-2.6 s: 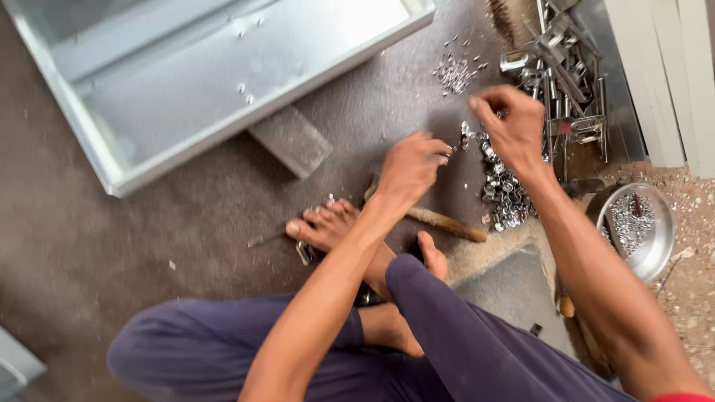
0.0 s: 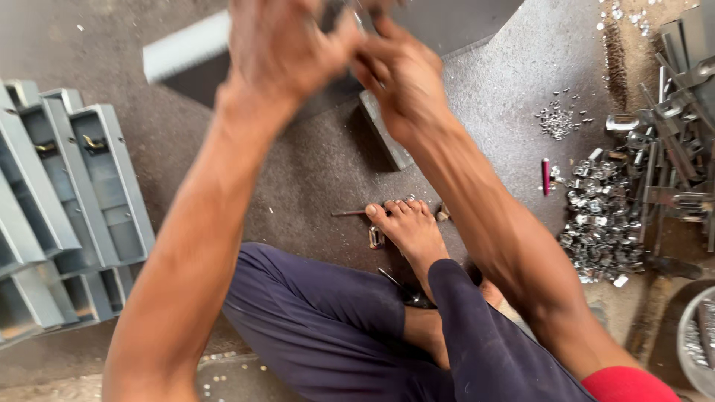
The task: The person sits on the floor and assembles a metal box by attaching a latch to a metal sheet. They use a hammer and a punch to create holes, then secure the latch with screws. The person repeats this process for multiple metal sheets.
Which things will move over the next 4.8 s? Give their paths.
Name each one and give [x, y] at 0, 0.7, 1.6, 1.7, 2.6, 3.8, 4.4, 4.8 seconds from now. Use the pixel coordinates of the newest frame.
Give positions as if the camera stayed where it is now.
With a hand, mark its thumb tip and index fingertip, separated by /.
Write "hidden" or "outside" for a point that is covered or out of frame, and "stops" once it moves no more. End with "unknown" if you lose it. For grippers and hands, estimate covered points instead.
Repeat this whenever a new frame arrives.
tray-shaped metal door panel with fittings: [346, 39] [412, 71] [388, 102] [385, 105] [417, 111] [406, 90] [415, 53] [421, 100]
ball-peen hammer with wooden handle: [449, 217] [449, 217] [449, 217] [449, 217] [449, 179] [516, 231] [453, 208] [478, 216]
rectangular steel anvil block: [385, 132] hidden hidden hidden hidden hidden [383, 160] [393, 188]
left hand: [357, 20]/[334, 12] [385, 149]/[387, 145] [401, 181]/[396, 169] [402, 179]/[399, 171] [404, 177]/[381, 158] [400, 163]/[408, 157] [363, 90]/[364, 92] [383, 184]/[389, 181]
right hand: [364, 36]/[376, 16] [427, 127]/[426, 129] [476, 145]/[480, 138] [470, 153]/[480, 142] [478, 222]/[477, 222] [538, 260]/[549, 258] [387, 181]/[379, 140] [416, 172]/[413, 155]

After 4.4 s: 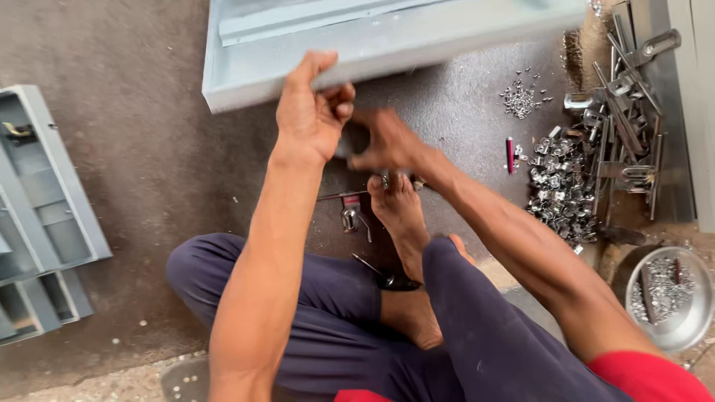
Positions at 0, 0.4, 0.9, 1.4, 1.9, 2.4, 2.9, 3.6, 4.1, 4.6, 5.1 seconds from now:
tray-shaped metal door panel with fittings: [380, 28] [383, 79] [389, 83] [388, 91] [384, 80] [380, 76] [394, 79] [427, 88] [372, 117] [366, 117] [366, 117]
ball-peen hammer with wooden handle: [422, 185] [447, 193] [472, 200] [438, 168] [424, 173] [493, 206] [509, 218] stops
rectangular steel anvil block: [352, 140] [363, 168] [363, 168] [363, 168] [363, 168] [363, 168] [363, 168] [363, 168] hidden hidden hidden
steel sliding latch bolt: [351, 204] [351, 204] [351, 204] [351, 204] [351, 204] [351, 204] [351, 204] [355, 195] [265, 215] [360, 179] [368, 143]
small shiny latch bracket: hidden hidden hidden hidden hidden hidden hidden [322, 65] [309, 130] [309, 137] [309, 137]
left hand: [328, 64]/[329, 67] [353, 162]/[358, 159] [306, 132]/[284, 137] [307, 137]/[286, 130] [307, 137]/[280, 137] [303, 136]/[271, 127] unknown
right hand: [356, 161]/[347, 119] [386, 150]/[381, 134] [492, 224]/[503, 209] [457, 220]/[454, 218] [383, 187]/[382, 180] [505, 238]/[508, 246] [452, 224]/[451, 204] [554, 137]/[537, 149] [450, 229]/[450, 236] [523, 73]/[528, 66] [530, 79]/[533, 77]

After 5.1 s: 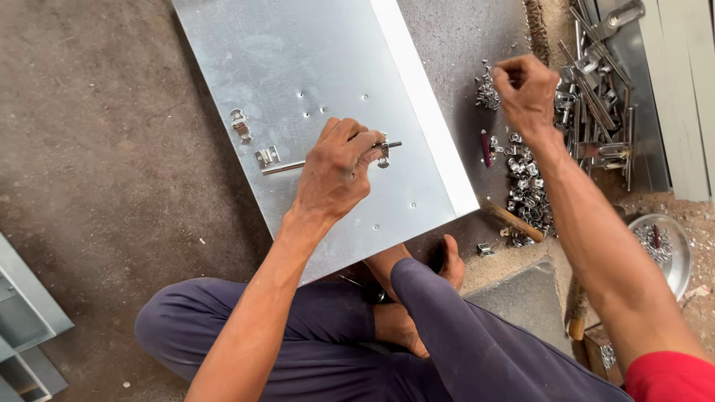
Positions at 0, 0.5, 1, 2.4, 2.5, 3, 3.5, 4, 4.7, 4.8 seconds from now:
tray-shaped metal door panel with fittings: [324, 123] [324, 123] [324, 123] [324, 123] [324, 123] [324, 123] [324, 123] [324, 123] [309, 120] [299, 118]
steel sliding latch bolt: [332, 159] [326, 112] [270, 111] [281, 110] [280, 110] [281, 109] [281, 111] [283, 108] [274, 113] [274, 95]
small shiny latch bracket: [267, 156] [267, 156] hidden hidden hidden hidden hidden hidden [261, 149] [263, 131]
left hand: [380, 152]/[382, 140] [372, 108]/[375, 104] [291, 99]/[293, 96] [300, 100]/[301, 88] [299, 101]/[302, 89] [301, 100]/[302, 87] [301, 102]/[303, 89] [305, 98]/[305, 88] [261, 156]/[239, 117] [277, 165]/[248, 108]
right hand: [494, 60]/[497, 57] [481, 49]/[478, 44] [373, 51]/[370, 44] [314, 102]/[317, 104] [319, 100]/[321, 95] [324, 94]/[332, 90] [323, 101]/[323, 98] [309, 101]/[312, 106] [307, 95]/[299, 80] [312, 80]/[302, 62]

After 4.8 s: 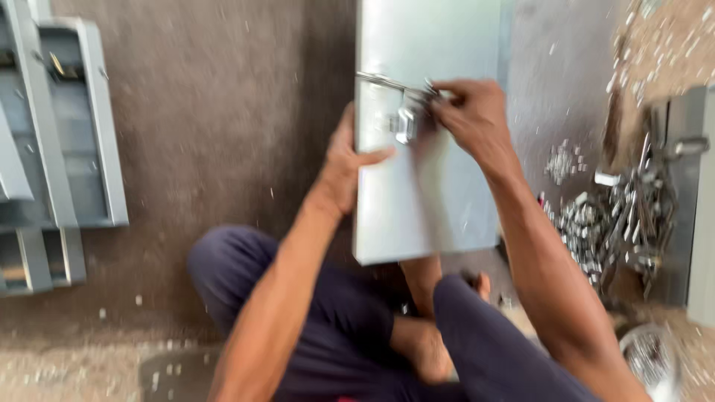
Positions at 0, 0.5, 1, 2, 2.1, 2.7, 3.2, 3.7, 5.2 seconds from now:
tray-shaped metal door panel with fittings: [430, 123] [558, 117] [421, 129] [383, 78] [386, 83] [380, 125] [389, 126] [381, 120] [435, 120]
ball-peen hammer with wooden handle: [532, 261] [532, 261] [532, 261] [532, 261] [529, 259] [519, 252] [475, 186] [491, 155] [542, 145]
rectangular steel anvil block: hidden [374, 188] [395, 174] [424, 154] hidden hidden hidden hidden hidden
steel sliding latch bolt: [404, 98] [430, 157] [452, 207] [402, 147] [404, 143] [417, 216] [415, 207] [413, 210] [447, 211]
left hand: [397, 154]/[383, 99] [520, 206]/[619, 136] [418, 263]/[435, 239] [343, 86]/[368, 72] [344, 82]/[369, 69] [374, 161]/[395, 150] [372, 150]/[393, 142] [371, 151]/[392, 144] [400, 178]/[421, 172]
right hand: [440, 99]/[437, 82] [672, 151]/[626, 161] [462, 170]/[440, 154] [400, 143]/[432, 106] [411, 110]/[437, 92] [531, 284]/[542, 284] [489, 239]/[480, 249] [483, 217]/[478, 228] [507, 204]/[532, 202]

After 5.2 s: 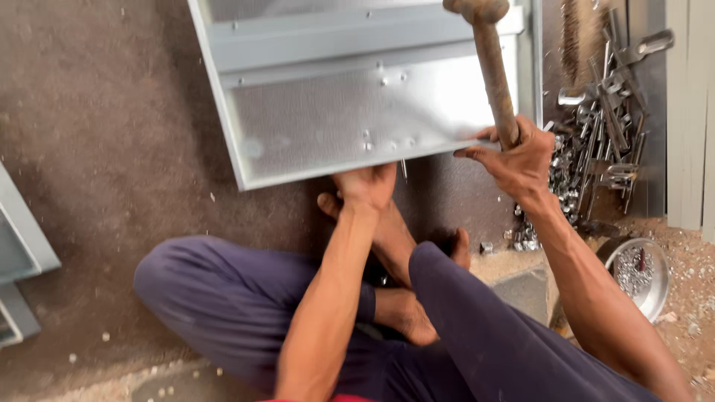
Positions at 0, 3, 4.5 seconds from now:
tray-shaped metal door panel with fittings: [369, 69] outside outside
ball-peen hammer with wooden handle: [494, 73] [457, 107] [457, 107]
left hand: [346, 145]/[368, 132] outside [486, 182]/[499, 154]
right hand: [467, 147]/[492, 139] [360, 204]/[379, 206] [355, 172]/[374, 155]

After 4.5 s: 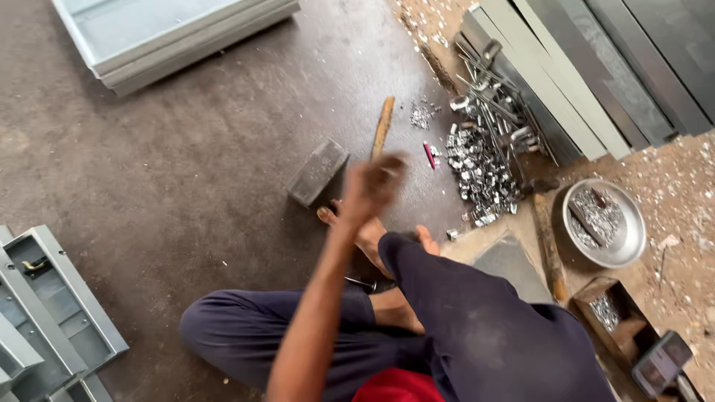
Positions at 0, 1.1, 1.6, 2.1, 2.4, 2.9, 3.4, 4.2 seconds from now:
plain galvanized metal door panel: hidden [294, 130] [278, 154] [287, 154] stops
ball-peen hammer with wooden handle: [381, 134] [381, 134] [381, 134] [381, 134] [381, 134] [381, 183] [417, 189] [470, 217]
rectangular steel anvil block: [318, 174] [318, 189] hidden hidden hidden hidden hidden hidden
small shiny metal clip: hidden hidden hidden hidden [422, 208] [376, 189] [386, 184] [422, 199]
left hand: [400, 181]/[401, 159] [221, 180]/[222, 182] [265, 232]/[263, 224] [461, 233]/[467, 219] [427, 212]/[435, 202] [376, 195]/[372, 188] [386, 192]/[384, 185] [419, 202]/[411, 199]
right hand: [319, 212]/[333, 198] [324, 201]/[322, 174] [398, 164]/[397, 170] [485, 178]/[484, 174] [463, 198]/[462, 192] [371, 189]/[381, 189] [429, 198]/[407, 196] [471, 239]/[474, 217]

